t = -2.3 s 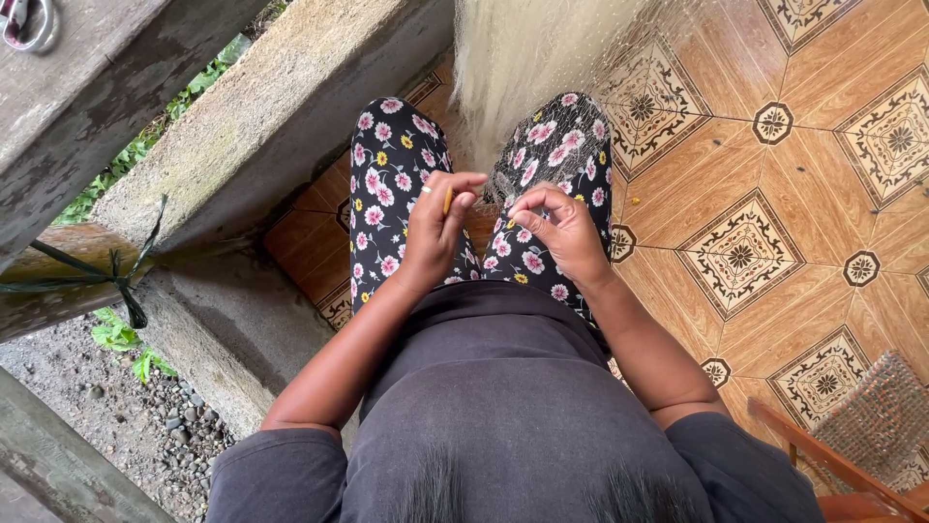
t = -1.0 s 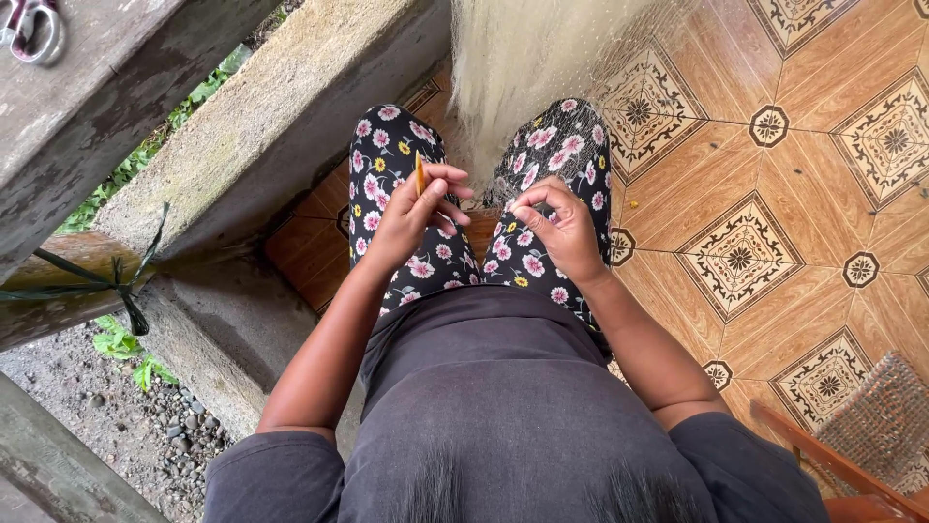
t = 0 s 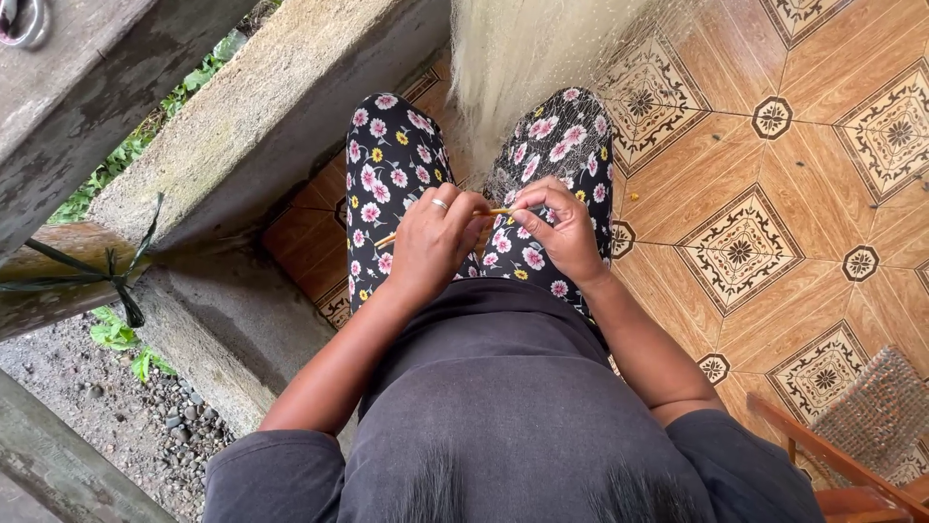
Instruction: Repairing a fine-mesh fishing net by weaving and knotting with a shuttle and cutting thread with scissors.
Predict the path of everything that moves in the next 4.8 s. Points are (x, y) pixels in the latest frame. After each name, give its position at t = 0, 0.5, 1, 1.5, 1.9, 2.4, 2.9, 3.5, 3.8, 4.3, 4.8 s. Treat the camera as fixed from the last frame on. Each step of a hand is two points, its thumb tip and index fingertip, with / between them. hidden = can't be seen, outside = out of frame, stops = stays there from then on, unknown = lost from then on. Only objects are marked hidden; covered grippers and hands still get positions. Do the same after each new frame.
yellow netting shuttle: (443, 222) (445, 222) (456, 221) (495, 218) (472, 202) (529, 244) (504, 273) (394, 221) (401, 230) (402, 213) (417, 212)
left hand: (487, 218)/(484, 209) (485, 216)/(486, 210) (491, 212)/(497, 209) (514, 218)/(507, 219) (521, 212)/(526, 210) (538, 275)/(546, 284) (496, 298)/(506, 309) (343, 238)/(340, 231) (413, 230)/(413, 217) (452, 212)/(456, 221) (463, 214)/(457, 224)
right hand: (512, 212)/(512, 212) (513, 212)/(513, 211) (510, 215)/(511, 215) (507, 220)/(506, 214) (504, 211)/(507, 210) (509, 195)/(508, 195) (501, 194)/(500, 196) (494, 205)/(491, 208) (491, 211)/(492, 214) (488, 218)/(488, 223) (486, 220)/(488, 223)

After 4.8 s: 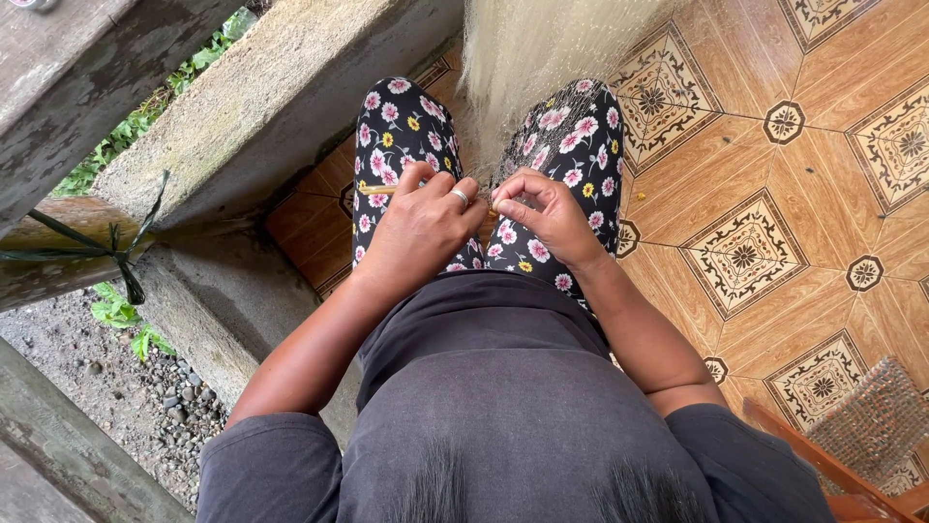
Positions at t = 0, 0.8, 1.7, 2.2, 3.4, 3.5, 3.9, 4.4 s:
yellow netting shuttle: (427, 196) (476, 237) (403, 242) (442, 236) (455, 229) (467, 239) (469, 262) (473, 258)
fine-mesh fishing net: (543, 67) (547, 65) (549, 61) (547, 64) (555, 51) (562, 28) outside outside
left hand: (473, 199)/(467, 209) (466, 247)/(480, 240) (350, 208)/(362, 197) (468, 251)/(460, 238) (479, 232)/(480, 224) (482, 242)/(475, 258) (486, 266)/(468, 288) (486, 262)/(471, 281)
right hand: (496, 208)/(498, 211) (491, 210)/(494, 210) (488, 207)/(491, 205) (485, 209)/(487, 208) (485, 216)/(486, 213) (486, 222)/(487, 219) (485, 257)/(487, 255) (490, 261)/(491, 260)

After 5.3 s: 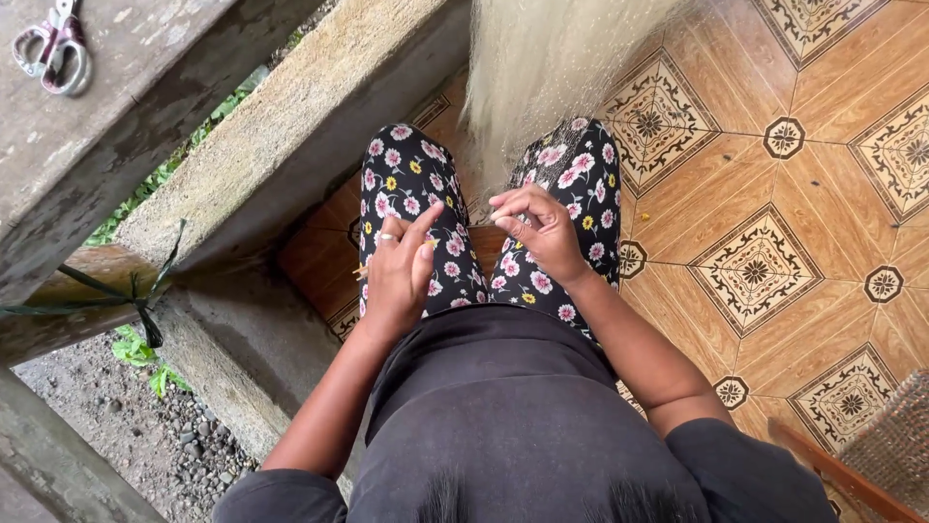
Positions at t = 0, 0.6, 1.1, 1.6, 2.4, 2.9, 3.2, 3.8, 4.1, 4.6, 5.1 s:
yellow netting shuttle: (395, 257) (414, 238) (444, 236) (500, 245) (440, 228) (454, 283) (452, 276) (425, 206) (317, 216) (424, 282) (411, 287)
fine-mesh fishing net: (552, 78) (532, 84) (532, 85) (532, 88) (530, 95) (530, 95) (529, 95) (530, 95) (529, 96) (532, 99) (534, 102)
left hand: (429, 245)/(439, 205) (455, 223)/(461, 225) (487, 237)/(485, 241) (513, 274)/(523, 272) (447, 233)/(436, 212) (475, 239)/(457, 216) (470, 233)/(453, 212) (393, 190)/(394, 183) (255, 197)/(264, 186) (473, 287)/(452, 284) (458, 279)/(441, 290)
right hand: (494, 221)/(495, 221) (485, 230)/(486, 230) (483, 241)/(486, 233) (486, 233)/(489, 229) (484, 233)/(486, 235) (484, 242)/(487, 240) (484, 244)/(485, 242) (489, 239)/(488, 238) stops

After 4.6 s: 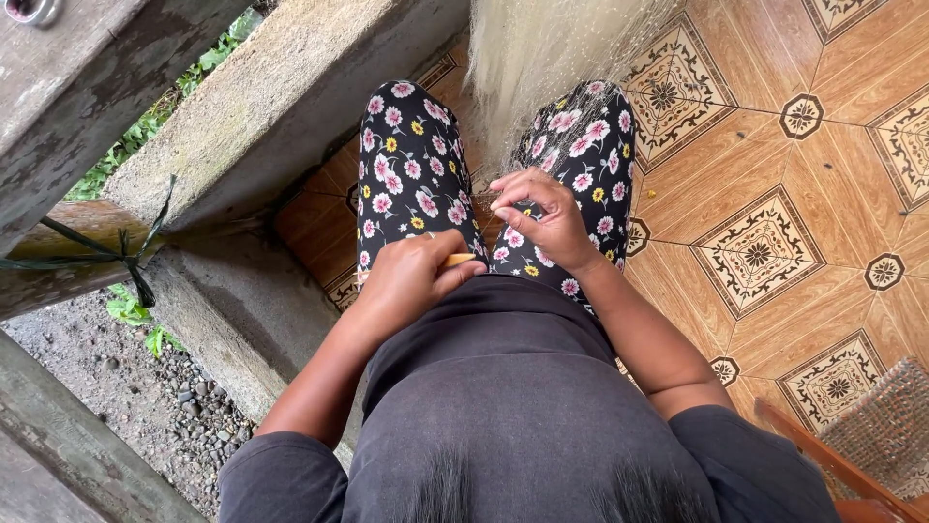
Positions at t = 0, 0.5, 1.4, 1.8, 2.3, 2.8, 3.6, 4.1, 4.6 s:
yellow netting shuttle: (428, 261) (413, 265) (424, 264) (423, 205) (436, 224) (382, 262) (407, 246) (424, 273) (414, 263)
fine-mesh fishing net: (552, 70) (553, 74) (550, 46) (558, 51) (522, 62) (500, 76) (557, 106) stops
left hand: (478, 269)/(457, 265) (462, 260)/(445, 269) (465, 267)/(453, 269) (448, 214)/(455, 196) (450, 226)/(462, 208) (407, 278)/(398, 286) (452, 251)/(442, 247) (466, 285)/(449, 289) (453, 274)/(444, 280)
right hand: (496, 212)/(497, 210) (496, 211)/(497, 211) (485, 244)/(487, 244) (484, 273)/(486, 274) (464, 302)/(464, 301) (459, 324)/(457, 324) (513, 246)/(515, 246) (507, 254)/(509, 253) (504, 256)/(504, 254)

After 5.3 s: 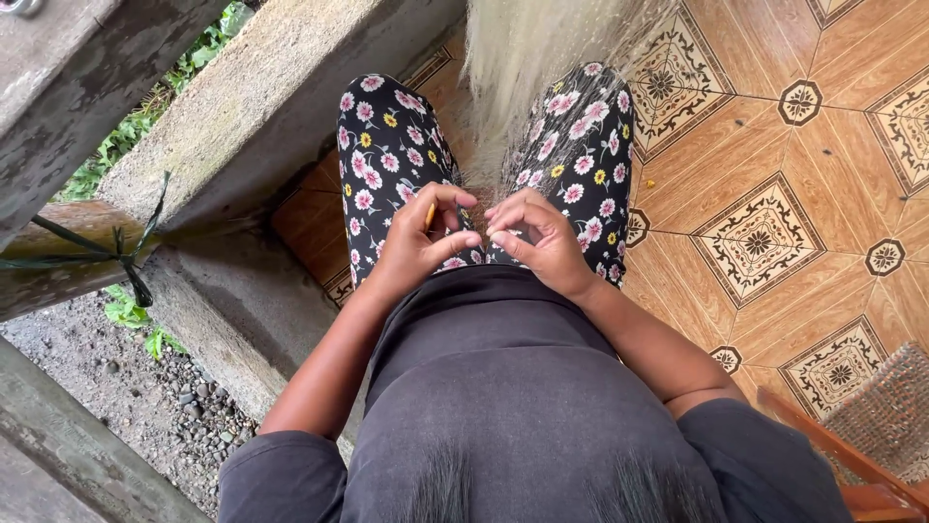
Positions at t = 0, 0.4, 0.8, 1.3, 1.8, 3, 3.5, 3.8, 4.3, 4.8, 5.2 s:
yellow netting shuttle: (430, 219) (440, 239) (410, 240) (457, 252) (433, 211) (432, 242) (437, 271) (439, 254) (445, 222) (430, 183) (434, 186)
fine-mesh fishing net: (540, 78) (542, 71) (539, 69) (556, 78) (540, 51) (619, 68) (641, 134) (573, 92) (558, 84) (564, 85) (566, 86)
left hand: (483, 241)/(471, 199) (490, 241)/(485, 230) (445, 232)/(442, 229) (498, 262)/(475, 260) (455, 211)/(460, 206) (461, 242)/(470, 237) (437, 282)/(437, 293) (413, 271)/(420, 283) (472, 223)/(482, 214) (456, 180)/(465, 179) (464, 187)/(471, 179)
right hand: (493, 236)/(492, 232) (480, 237)/(481, 233) (533, 231)/(517, 229) (510, 208)/(507, 209) (547, 106)/(571, 60) (553, 253)/(585, 213) (563, 279)/(584, 286) (587, 260)/(614, 210) (490, 271)/(496, 218) (557, 159)/(553, 161) (543, 179)/(545, 165)

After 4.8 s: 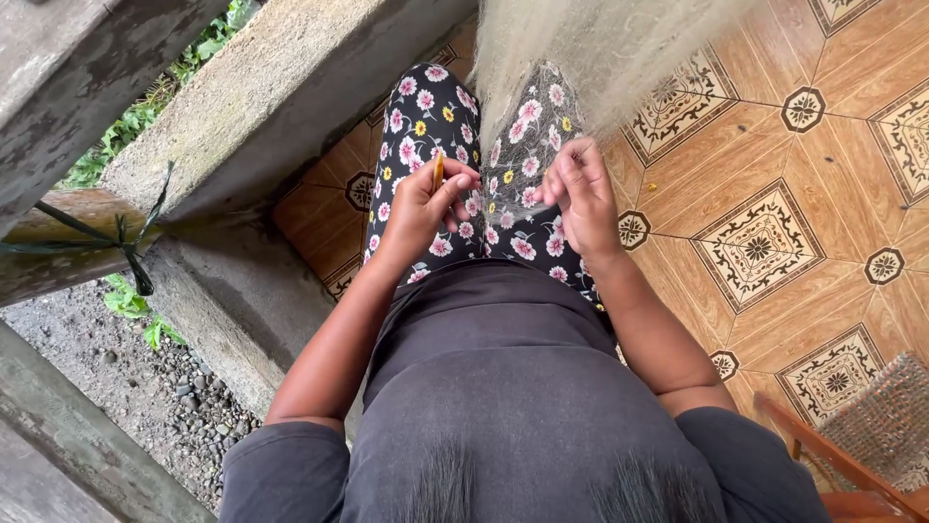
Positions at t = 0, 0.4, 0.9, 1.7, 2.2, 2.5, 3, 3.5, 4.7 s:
yellow netting shuttle: (438, 177) (442, 180) (467, 184) (410, 184) (414, 182) (428, 176) (392, 176) (440, 209) (428, 222)
left hand: (465, 175)/(474, 174) (473, 183)/(480, 174) (506, 201)/(498, 194) (446, 171)/(438, 171) (445, 156)/(439, 158) (465, 181)/(452, 161) (429, 169)/(433, 177) (473, 219)/(493, 203) (474, 226)/(474, 231)
right hand: (567, 156)/(563, 159) (552, 176)/(555, 163) (555, 174)/(551, 169) (538, 174)/(543, 180) (534, 196)/(546, 195) (555, 176)/(586, 170) (555, 186)/(570, 204) (546, 191)/(542, 181) (522, 240)/(498, 226)

